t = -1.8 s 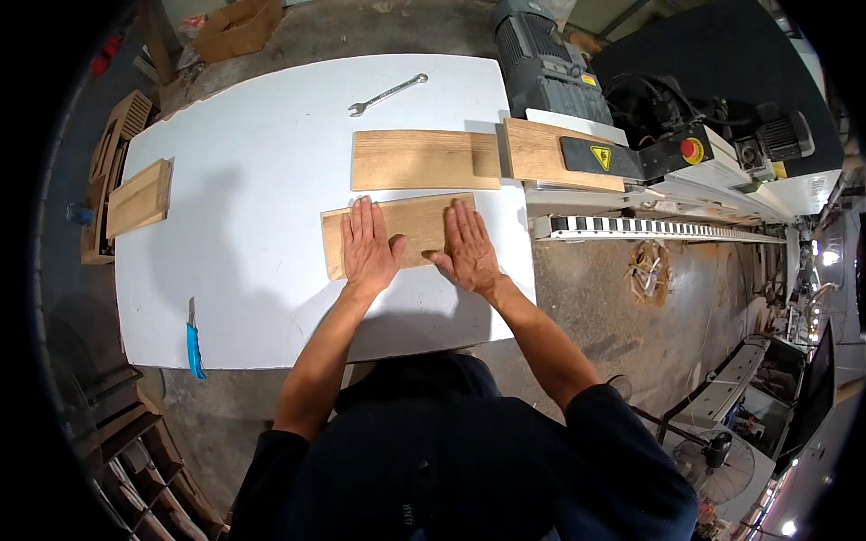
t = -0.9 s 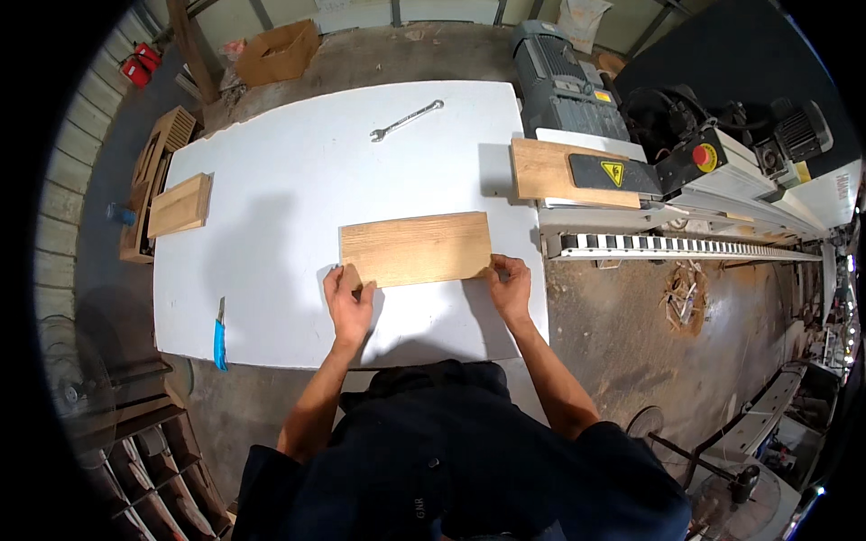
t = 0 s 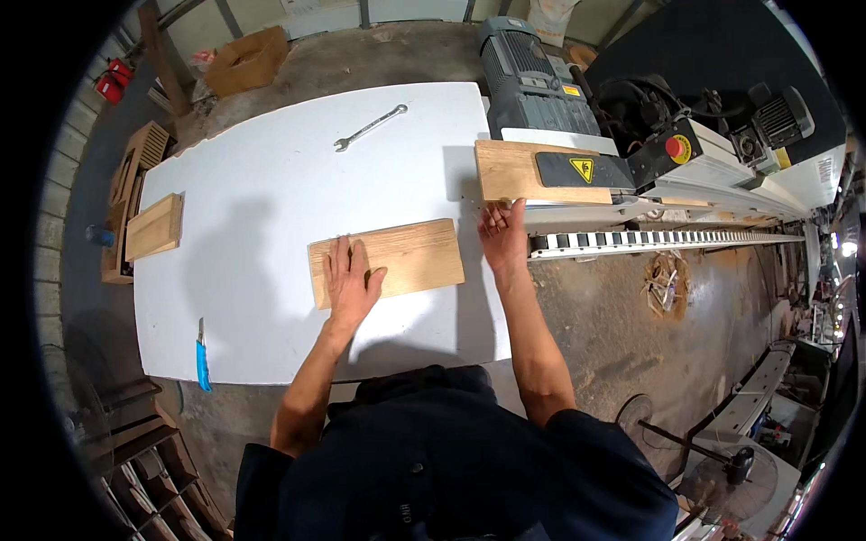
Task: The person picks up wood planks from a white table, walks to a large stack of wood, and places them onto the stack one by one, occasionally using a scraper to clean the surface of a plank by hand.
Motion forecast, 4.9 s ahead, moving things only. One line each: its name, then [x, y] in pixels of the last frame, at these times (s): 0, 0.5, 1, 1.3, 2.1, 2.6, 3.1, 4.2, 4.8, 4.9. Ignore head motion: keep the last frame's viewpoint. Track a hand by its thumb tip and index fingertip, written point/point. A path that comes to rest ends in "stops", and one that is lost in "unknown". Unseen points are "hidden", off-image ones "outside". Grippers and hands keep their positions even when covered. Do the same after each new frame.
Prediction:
stack of wood planks: [388, 265] [388, 265] [388, 265] [388, 265] [388, 265] [388, 265] [384, 269] [381, 266] [375, 280] [381, 277]
light wood plank: [525, 172] [439, 236] [386, 266] [383, 267] [387, 262] [387, 262] hidden hidden hidden hidden
light wood plank: hidden hidden [606, 198] [606, 198] [521, 173] [416, 256] [382, 267] [381, 264] [375, 278] [381, 275]
left hand: [383, 270]/[362, 242] [393, 259]/[390, 247] [342, 279]/[322, 254] [366, 281]/[337, 253] [360, 302]/[325, 265] [361, 280]/[357, 260] [371, 277]/[353, 249] [326, 269]/[323, 272] [370, 283]/[340, 254] [362, 281]/[334, 253]
right hand: [509, 203]/[495, 202] [419, 286]/[413, 291] [355, 283]/[365, 249] [418, 251]/[449, 218] [505, 187]/[493, 194] [437, 269]/[428, 272] [375, 286]/[382, 253] [455, 253]/[453, 260] [420, 265]/[437, 236] [471, 234]/[477, 225]

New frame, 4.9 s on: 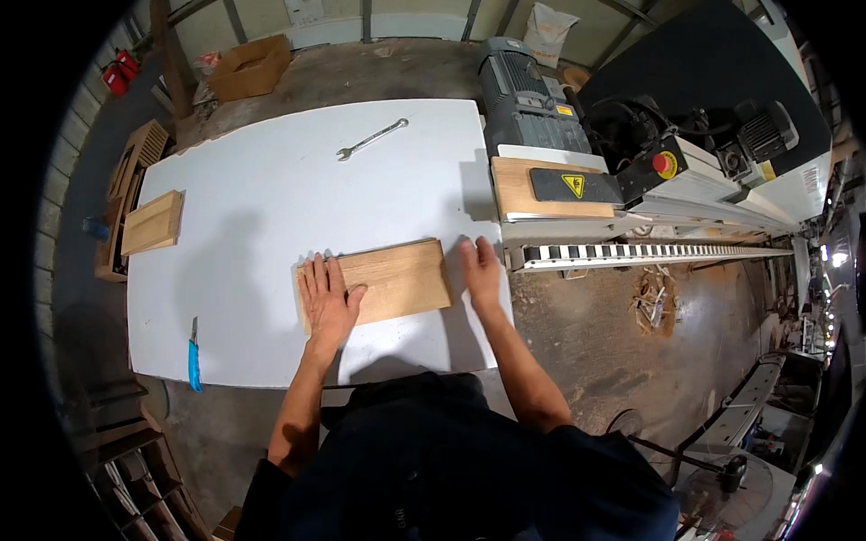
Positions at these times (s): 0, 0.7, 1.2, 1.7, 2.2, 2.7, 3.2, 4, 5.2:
stack of wood planks: [376, 284] [376, 284] [372, 287] [374, 288] [370, 284] [363, 273] [377, 267] [337, 415] outside
light wood plank: [530, 192] [445, 242] [362, 288] [370, 287] [364, 291] hidden hidden hidden hidden
left hand: [358, 288]/[331, 259] [398, 255]/[398, 247] [328, 294]/[308, 269] [326, 285]/[296, 275] [321, 293]/[315, 286] [315, 310]/[283, 280] [321, 303]/[288, 272] [332, 469]/[310, 472] outside
right hand: [464, 244]/[469, 236] [448, 263]/[443, 262] [424, 291]/[434, 266] [449, 256]/[464, 249] [423, 266]/[434, 269] [428, 279]/[446, 235] [447, 272]/[449, 240] [368, 340]/[377, 333] outside

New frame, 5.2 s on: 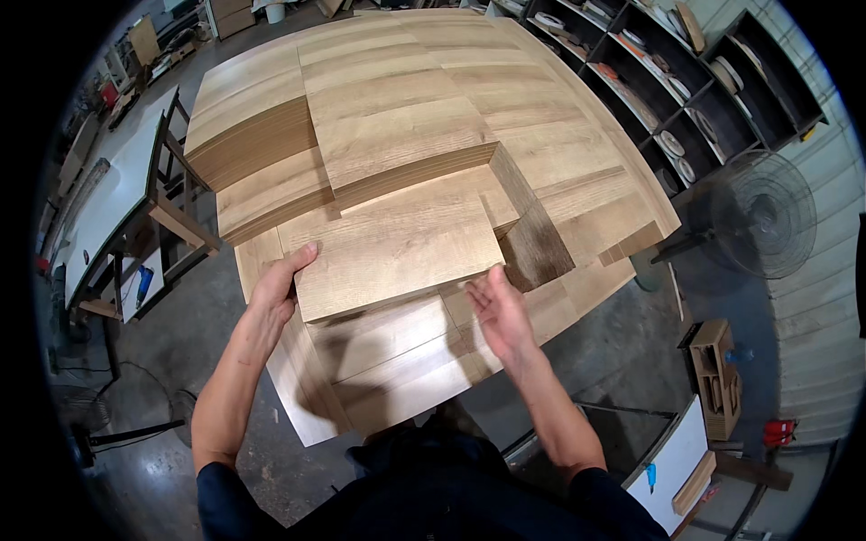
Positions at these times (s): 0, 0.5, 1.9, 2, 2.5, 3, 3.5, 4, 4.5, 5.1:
stack of wood planks: [398, 257] [417, 220] [432, 207] [427, 209] [423, 213] [423, 213] hidden hidden hidden hidden
left hand: [317, 243]/[322, 246] [342, 212]/[339, 217] [391, 287]/[393, 276] [402, 300]/[407, 286] [463, 292]/[458, 275] [488, 303]/[488, 290] [525, 482]/[525, 474] outside outside outside
right hand: [500, 262]/[488, 269] [492, 207]/[490, 228] [513, 204]/[493, 218] [511, 202]/[494, 219] [518, 308]/[497, 309] [557, 460]/[549, 456] outside outside outside outside

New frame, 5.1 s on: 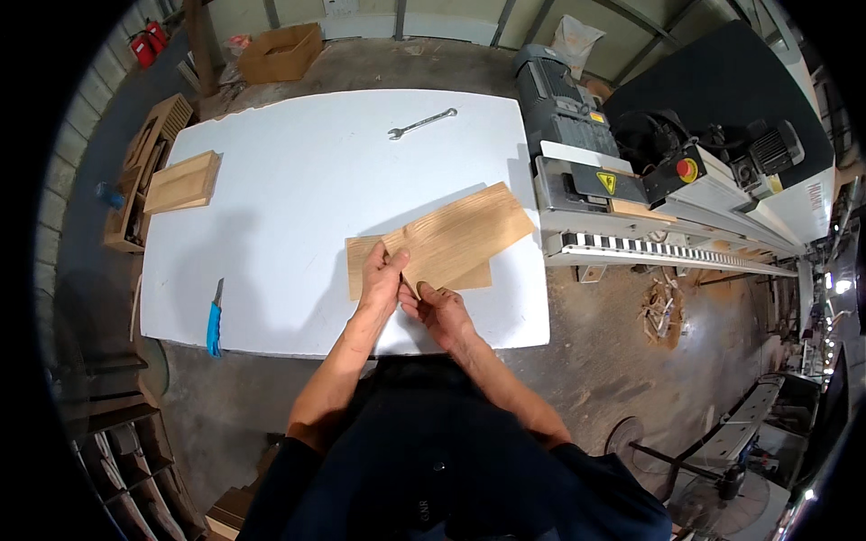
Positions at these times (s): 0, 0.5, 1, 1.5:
light wood plank: [457, 238] [384, 280] [308, 330] [288, 347]
blue-handled scraper knife: [214, 323] [214, 323] [220, 310] [294, 415]
left hand: [406, 251]/[402, 240] [313, 293]/[318, 280] [229, 324]/[220, 316] [301, 402]/[296, 395]
right hand: [431, 279]/[420, 278] [440, 293]/[436, 295] [373, 358]/[378, 354] [322, 323]/[304, 305]

